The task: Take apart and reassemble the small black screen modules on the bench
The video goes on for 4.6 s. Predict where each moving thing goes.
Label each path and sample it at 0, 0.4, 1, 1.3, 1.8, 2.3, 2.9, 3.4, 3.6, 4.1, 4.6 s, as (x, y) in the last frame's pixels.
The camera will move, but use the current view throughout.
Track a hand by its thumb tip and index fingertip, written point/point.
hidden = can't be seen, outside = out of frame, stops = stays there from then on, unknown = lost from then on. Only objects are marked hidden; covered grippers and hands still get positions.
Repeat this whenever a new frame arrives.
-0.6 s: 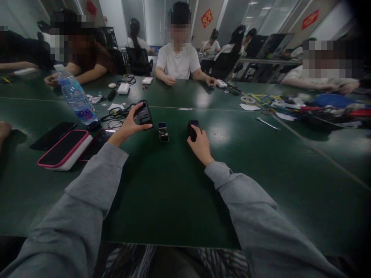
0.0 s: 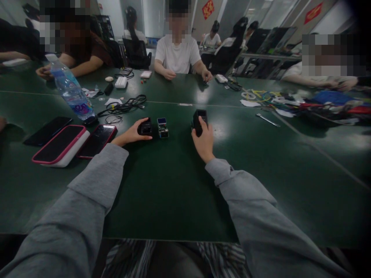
black module casing: (146, 128) (146, 128) (146, 128) (149, 126) (152, 126) stops
black module casing: (200, 122) (180, 123) (181, 124) (181, 124) (179, 125) hidden hidden (180, 125) stops
left hand: (150, 139)/(149, 118) (151, 139)/(149, 118) (151, 140)/(148, 116) (154, 139)/(151, 117) (155, 139)/(153, 118) (156, 138)/(153, 118) (156, 138)/(153, 118) (156, 135)/(152, 116) (152, 126)/(149, 114) (154, 132)/(150, 116) (152, 127)/(150, 115)
right hand: (196, 130)/(201, 116) (177, 131)/(179, 118) (165, 138)/(159, 129) (166, 135)/(162, 128) (178, 131)/(177, 120) (171, 133)/(170, 120) (174, 131)/(171, 121) (181, 129)/(180, 119) (192, 128)/(192, 117) (196, 131)/(194, 123) (188, 134)/(185, 126)

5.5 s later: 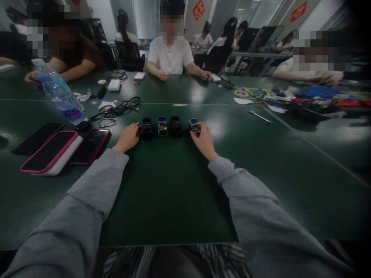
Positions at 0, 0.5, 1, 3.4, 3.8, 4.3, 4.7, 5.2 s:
black module casing: (176, 127) (176, 127) (176, 127) (279, 157) (170, 149) (160, 147) (161, 149) (160, 150)
circuit board with small screen: (195, 127) (240, 142) (330, 174) hidden hidden hidden hidden hidden

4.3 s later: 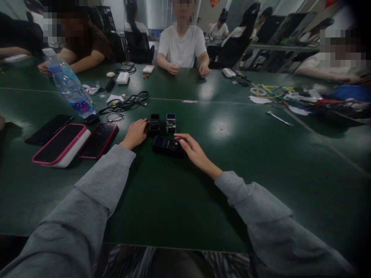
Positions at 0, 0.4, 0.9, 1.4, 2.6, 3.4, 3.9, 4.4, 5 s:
black module casing: (154, 125) (154, 125) (154, 125) (154, 125) (170, 125) stops
circuit board with small screen: (170, 124) (170, 124) (170, 124) (174, 124) (184, 122) stops
left hand: (146, 130)/(149, 123) (145, 131)/(148, 123) (147, 128)/(150, 121) (152, 132)/(151, 116) (167, 130)/(166, 121) (164, 129)/(167, 120) (164, 127)/(168, 120) (151, 123)/(155, 118) (153, 125)/(157, 122)
right hand: (181, 141)/(175, 135) (180, 142)/(175, 144) (175, 137)/(172, 127) (176, 136)/(173, 129) (183, 132)/(181, 125) stops

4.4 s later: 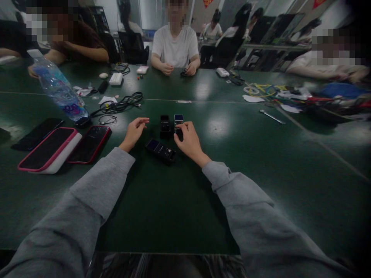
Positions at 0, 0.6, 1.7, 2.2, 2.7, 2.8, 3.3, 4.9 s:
circuit board with small screen: (179, 124) (178, 123) (183, 129) (241, 150) (351, 188) (351, 188) (351, 188) hidden
left hand: (144, 124)/(148, 119) (147, 127)/(151, 123) (148, 126)/(152, 124) stops
right hand: (176, 135)/(176, 127) (176, 135)/(176, 127) (183, 137)/(184, 127) unknown

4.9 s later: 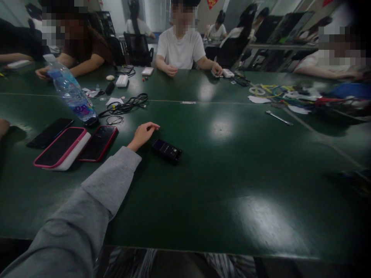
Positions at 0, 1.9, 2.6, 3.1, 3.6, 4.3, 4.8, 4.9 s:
black module casing: hidden hidden hidden (240, 130) (174, 130) (172, 131) (173, 129) (172, 128)
circuit board with small screen: hidden hidden hidden (223, 136) (162, 135) (160, 136) (163, 134) (163, 133)
left hand: (155, 127)/(159, 127) (155, 127)/(159, 128) (156, 127)/(160, 128) (156, 128)/(160, 128) (157, 124)/(161, 125) (152, 135)/(161, 124) (160, 139)/(163, 128) (161, 137)/(164, 128)

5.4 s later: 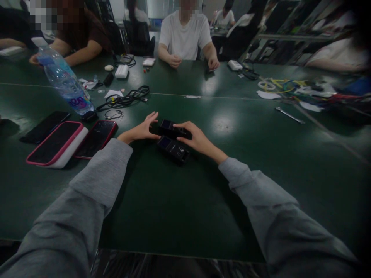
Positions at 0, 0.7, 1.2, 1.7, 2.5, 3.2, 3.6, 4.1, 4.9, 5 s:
black module casing: (173, 130) (195, 122) (197, 128) (185, 133) (184, 129) (183, 129) (183, 128) (185, 129) (211, 120) (213, 120)
black module casing: (174, 151) (174, 151) (171, 148) (171, 134) (174, 133) (175, 132) (176, 132) (176, 132) (155, 121) (155, 121)
left hand: (159, 138)/(162, 116) (157, 118)/(159, 115) (170, 142)/(166, 126) (167, 123)/(165, 117) (176, 145)/(171, 117) (178, 146)/(173, 119) (179, 145)/(173, 117) (179, 143)/(178, 123) (159, 131)/(159, 113) (159, 131)/(159, 113)
right hand: (178, 138)/(173, 126) (187, 132)/(195, 119) (193, 137)/(198, 122) (183, 148)/(185, 128) (183, 142)/(184, 126) (184, 142)/(183, 125) (184, 142)/(182, 125) (184, 142)/(181, 127) (206, 129)/(211, 117) (208, 128)/(212, 117)

